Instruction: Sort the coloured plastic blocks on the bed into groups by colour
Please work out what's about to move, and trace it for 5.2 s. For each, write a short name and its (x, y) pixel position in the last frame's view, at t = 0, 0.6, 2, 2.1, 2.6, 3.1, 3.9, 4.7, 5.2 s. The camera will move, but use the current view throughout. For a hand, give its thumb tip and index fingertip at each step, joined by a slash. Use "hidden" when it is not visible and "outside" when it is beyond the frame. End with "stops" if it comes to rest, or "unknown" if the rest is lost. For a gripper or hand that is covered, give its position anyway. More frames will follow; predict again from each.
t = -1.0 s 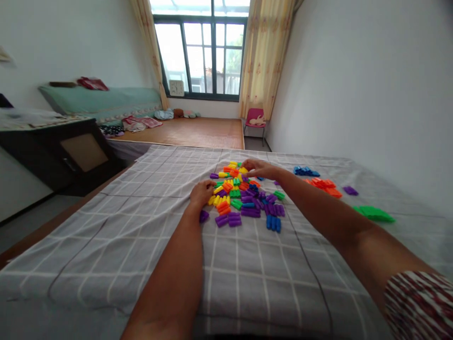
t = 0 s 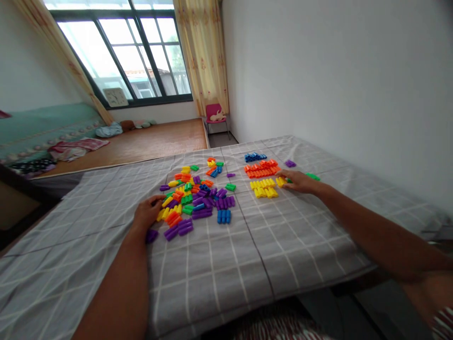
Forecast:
yellow plastic block: (186, 170) (186, 170) (191, 172) (192, 166) (252, 156) (280, 175) hidden hidden hidden
yellow plastic block: (212, 164) (212, 164) (212, 164) (212, 164) (212, 164) (212, 164) (212, 164) (212, 164) (203, 178)
right hand: (284, 186)/(275, 177) (274, 179)/(265, 171) (186, 175)/(185, 172) (187, 170)/(186, 167) (249, 160)/(248, 155) (281, 180)/(276, 172) (254, 183)/(249, 176) (206, 161)/(209, 158) (199, 179)/(199, 178)

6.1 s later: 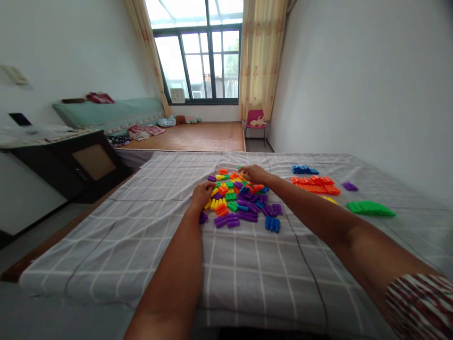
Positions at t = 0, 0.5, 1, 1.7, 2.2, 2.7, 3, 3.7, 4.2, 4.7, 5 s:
yellow plastic block: (244, 177) (277, 196) (295, 184) (307, 196) (298, 199) hidden hidden hidden hidden hidden hidden
left hand: (212, 188)/(216, 186) (212, 188)/(216, 187) (198, 180)/(200, 174) (289, 189)/(290, 183) (300, 205)/(302, 195) (325, 214)/(323, 202) (318, 205)/(316, 195) (278, 196)/(279, 194) (280, 190)/(282, 189) (264, 193)/(269, 192) (264, 212)/(275, 211)
right hand: (244, 177)/(239, 173) (279, 193)/(274, 193) (301, 191)/(293, 180) (314, 203)/(305, 189) (374, 170)/(363, 167) (354, 176)/(347, 174) (353, 176)/(345, 175) (348, 178)/(341, 180) (372, 170)/(362, 172) (297, 202)/(292, 201) (286, 218)/(275, 208)

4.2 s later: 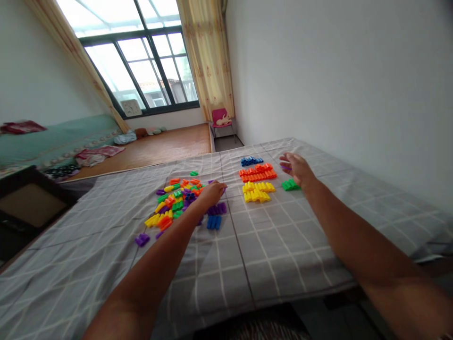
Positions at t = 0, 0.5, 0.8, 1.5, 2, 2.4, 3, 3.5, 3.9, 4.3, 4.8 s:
purple plastic block: (221, 208) (221, 208) (222, 208) (230, 212) (230, 212) (234, 203) (302, 159) (294, 164) (294, 164) (298, 163) (298, 167)
purple plastic block: hidden hidden (211, 213) (216, 207) (209, 203) (214, 189) (273, 164) (280, 165) (280, 165) (284, 166) (283, 169)
left hand: (224, 189)/(228, 187) (205, 197)/(212, 194) (206, 215)/(217, 211) (211, 210)/(221, 204) (209, 209)/(214, 196) (213, 195)/(215, 185) (271, 170)/(271, 163) (279, 168)/(275, 165) (278, 169)/(274, 165) (281, 170)/(278, 165) (277, 158)/(274, 153)
right hand: (287, 154)/(284, 156) (231, 198)/(228, 199) (227, 215)/(218, 209) (237, 209)/(238, 209) (234, 202)/(230, 202) (235, 211)/(231, 202) (295, 167)/(295, 160) (293, 170)/(289, 163) (293, 170)/(288, 163) (296, 169)/(292, 162) (303, 165)/(298, 158)

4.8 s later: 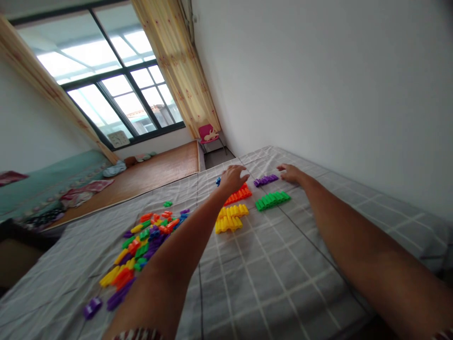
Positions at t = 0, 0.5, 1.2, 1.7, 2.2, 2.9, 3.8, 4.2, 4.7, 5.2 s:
purple plastic block: hidden hidden (159, 242) (173, 227) (182, 222) (195, 214) (267, 172) stops
purple plastic block: hidden hidden (144, 268) (150, 254) (158, 259) (162, 243) (255, 177) (259, 179) stops
left hand: (247, 178)/(245, 171) (118, 267)/(126, 260) (137, 278)/(146, 268) (142, 264)/(149, 250) (149, 255)/(158, 252) (158, 253)/(168, 241) (254, 181)/(255, 175) (258, 184)/(259, 178) stops

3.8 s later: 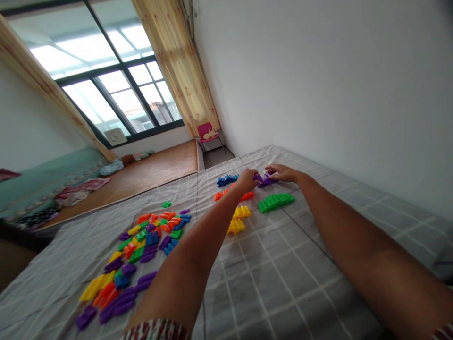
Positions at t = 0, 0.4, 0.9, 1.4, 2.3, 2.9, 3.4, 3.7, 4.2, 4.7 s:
left hand: (257, 181)/(258, 175) (261, 184)/(261, 179) (262, 184)/(261, 179) (264, 184)/(261, 176) (112, 282)/(122, 269) (125, 278)/(132, 266) (112, 290)/(123, 276) (103, 298)/(114, 283) (73, 321)/(88, 304) (135, 265)/(142, 257)

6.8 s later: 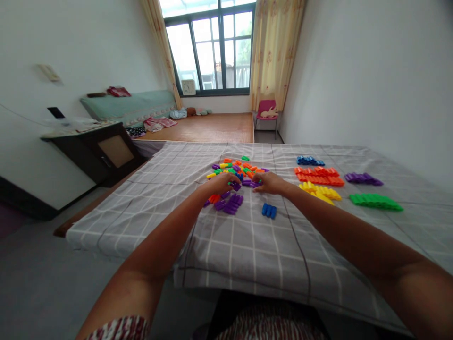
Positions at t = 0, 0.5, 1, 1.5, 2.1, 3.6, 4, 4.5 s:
purple plastic block: (253, 183) (248, 181) (268, 179) (392, 165) (380, 176) (378, 179) stops
purple plastic block: (236, 199) (238, 198) (243, 188) (291, 174) (358, 178) (360, 185) stops
left hand: (230, 188)/(240, 185) (239, 206)/(243, 199) (249, 193)/(247, 189) (293, 180)/(295, 173) (358, 182)/(357, 176) (347, 169)/(341, 170) (242, 172)/(241, 173) (239, 189)/(236, 188)
right hand: (254, 190)/(253, 185) (248, 186)/(244, 186) (270, 186)/(262, 179) (382, 171)/(376, 163) (374, 182)/(366, 174) (383, 181)/(380, 167) (406, 163)/(397, 154) (283, 192)/(274, 186)

